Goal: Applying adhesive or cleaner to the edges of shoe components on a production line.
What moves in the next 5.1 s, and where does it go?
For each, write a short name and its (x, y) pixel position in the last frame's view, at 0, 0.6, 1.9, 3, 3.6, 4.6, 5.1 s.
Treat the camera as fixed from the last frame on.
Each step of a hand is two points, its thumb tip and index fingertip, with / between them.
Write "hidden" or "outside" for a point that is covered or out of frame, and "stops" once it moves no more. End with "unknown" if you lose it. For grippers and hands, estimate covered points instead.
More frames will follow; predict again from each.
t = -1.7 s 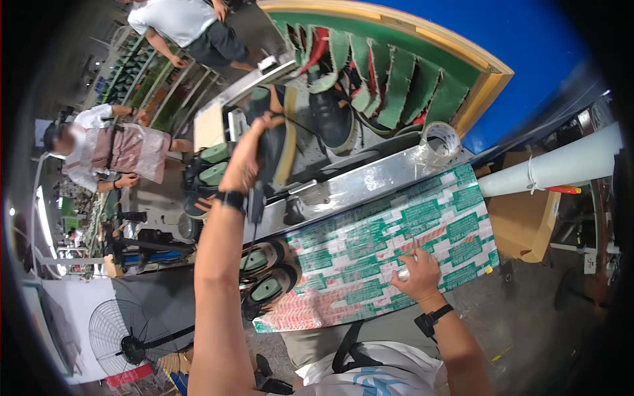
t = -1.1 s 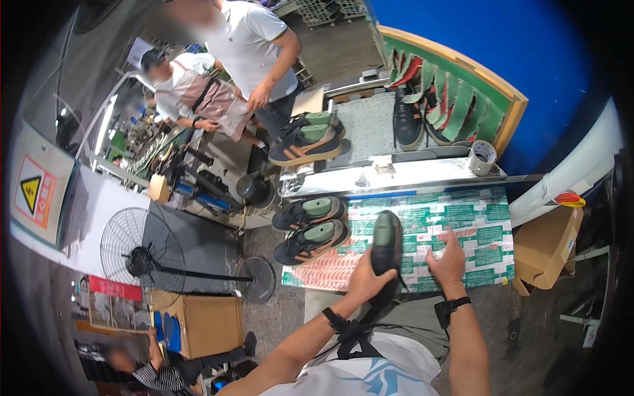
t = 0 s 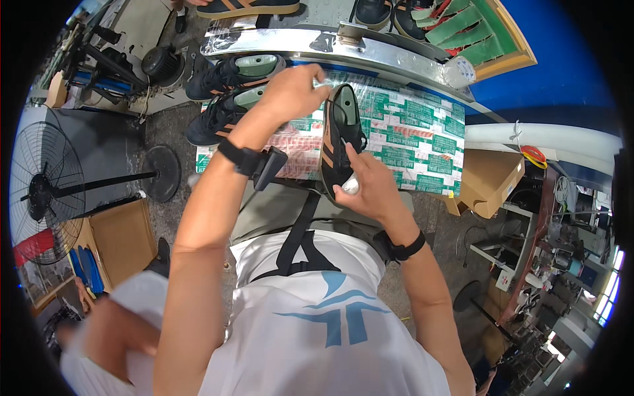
black sneaker with tan stripes on green last: (343, 139) (342, 142) (342, 152) (343, 151) (346, 153) (345, 154) (331, 151)
white-handled pointed tool: (351, 182) (337, 177) (372, 197) (385, 216) (354, 198) (366, 209) (364, 177)
left hand: (340, 90)/(332, 87) (358, 124)/(333, 90) (363, 139)/(350, 93) (359, 133)/(343, 95) (365, 144)/(352, 98) (369, 143)/(348, 98) (331, 127)/(327, 112)
right hand: (338, 189)/(351, 144) (325, 188)/(338, 155) (362, 208)/(374, 169) (375, 225)/(385, 185) (345, 204)/(357, 160) (353, 217)/(370, 172) (361, 175)/(371, 159)

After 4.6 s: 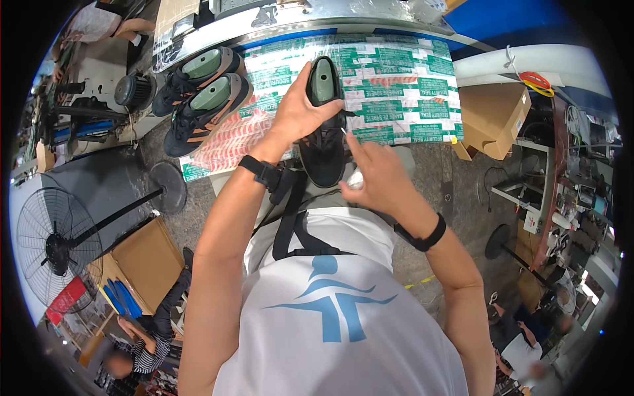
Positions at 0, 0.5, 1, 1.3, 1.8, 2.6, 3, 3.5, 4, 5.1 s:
black sneaker with tan stripes on green last: (323, 123) (308, 123) (258, 61) outside (179, 2) stops
black sneaker with tan stripes on green last: hidden outside outside outside outside (302, 101) (292, 109) (287, 109) (293, 98) (296, 111)
white-handled pointed tool: (355, 177) (348, 141) (371, 104) (370, 106) (367, 110) (382, 96) (323, 144) (311, 146) (279, 155) (321, 148)
left hand: (342, 105)/(308, 64) (295, 100)/(292, 84) (243, 55)/(232, 50) outside outside (309, 114)/(283, 102) (283, 124)/(274, 116) (274, 114)/(269, 114) (299, 74)/(276, 51) (303, 71)/(275, 51)
right hand: (344, 188)/(349, 136) (343, 141)/(352, 120) (360, 104)/(369, 84) (363, 104)/(371, 88) (360, 110)/(368, 93) (370, 95)/(386, 74) (306, 162)/(313, 107) (297, 160)/(296, 112) (261, 171)/(270, 138) (307, 160)/(313, 110)

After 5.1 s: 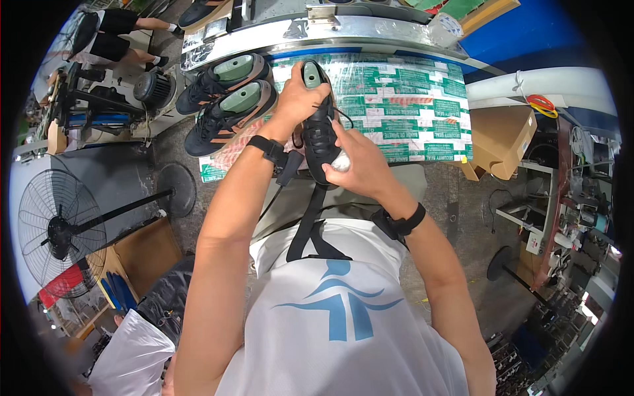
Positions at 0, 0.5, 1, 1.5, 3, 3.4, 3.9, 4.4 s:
black sneaker with tan stripes on green last: (319, 124) (318, 123) (318, 120) (318, 123) (314, 124) (298, 129) (261, 61) outside
white-handled pointed tool: (341, 160) (333, 171) (322, 173) (332, 187) (337, 190) (331, 160) (379, 125) (371, 128)
left hand: (327, 87)/(300, 65) (328, 88)/(298, 64) (326, 87)/(294, 64) (327, 88)/(295, 66) (316, 86)/(292, 66) (268, 112)/(287, 115) (260, 69)/(251, 51) (198, 29)/(189, 6)
right hand: (327, 171)/(336, 124) (320, 179)/(329, 128) (304, 181)/(318, 141) (318, 203)/(318, 155) (323, 198)/(335, 154) (322, 160)/(326, 139) (370, 126)/(380, 106) (366, 130)/(373, 112)

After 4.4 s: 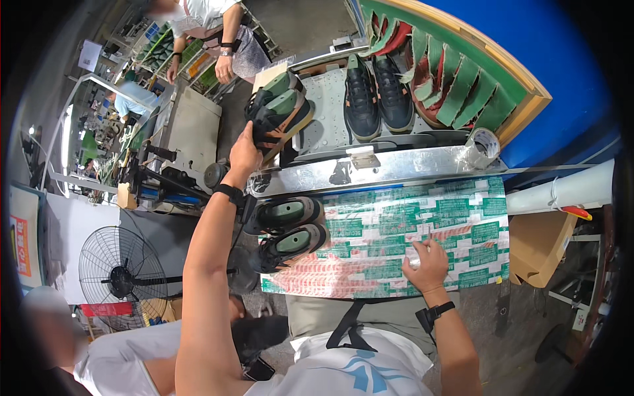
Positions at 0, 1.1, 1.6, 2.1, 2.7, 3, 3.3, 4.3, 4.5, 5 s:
black sneaker with tan stripes on green last: (361, 99) (332, 201) (370, 266) (366, 275) (372, 261) stops
white-handled pointed tool: (413, 258) (410, 257) (409, 282) (377, 306) (351, 324) (383, 306) (411, 345) (390, 313) (384, 309) (387, 320)
left hand: (258, 152)/(247, 125) (327, 209)/(326, 195) (369, 284)/(354, 270) (352, 237)/(340, 211) (379, 248)/(369, 216) (388, 240)/(368, 209) (374, 239)/(370, 214) (385, 237)/(376, 217) (380, 234)/(367, 212) (380, 234)/(365, 209)
right hand: (409, 259)/(416, 244) (405, 260)/(413, 246) (396, 289)/(410, 257) (370, 309)/(373, 275) (337, 332)/(341, 299) (371, 309)/(386, 274) (398, 347)/(404, 308) (375, 318)/(391, 281) (368, 316)/(381, 281) (379, 324)/(390, 289)

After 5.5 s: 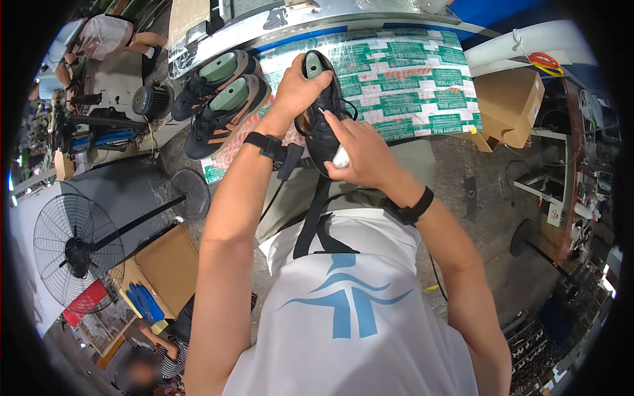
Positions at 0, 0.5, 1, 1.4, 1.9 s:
black sneaker with tan stripes on green last: (321, 114) (318, 117) (320, 114) (304, 122) (223, 32)
white-handled pointed tool: (341, 156) (333, 148) (345, 186) (331, 130) (376, 99)
left hand: (331, 74)/(307, 57) (325, 76)/(294, 59) (324, 72)/(301, 56) (284, 107)/(281, 105) (225, 43)/(213, 29)
right hand: (329, 165)/(329, 116) (316, 165)/(321, 133) (331, 200)/(330, 149) (325, 136)/(329, 119) (369, 97)/(385, 67)

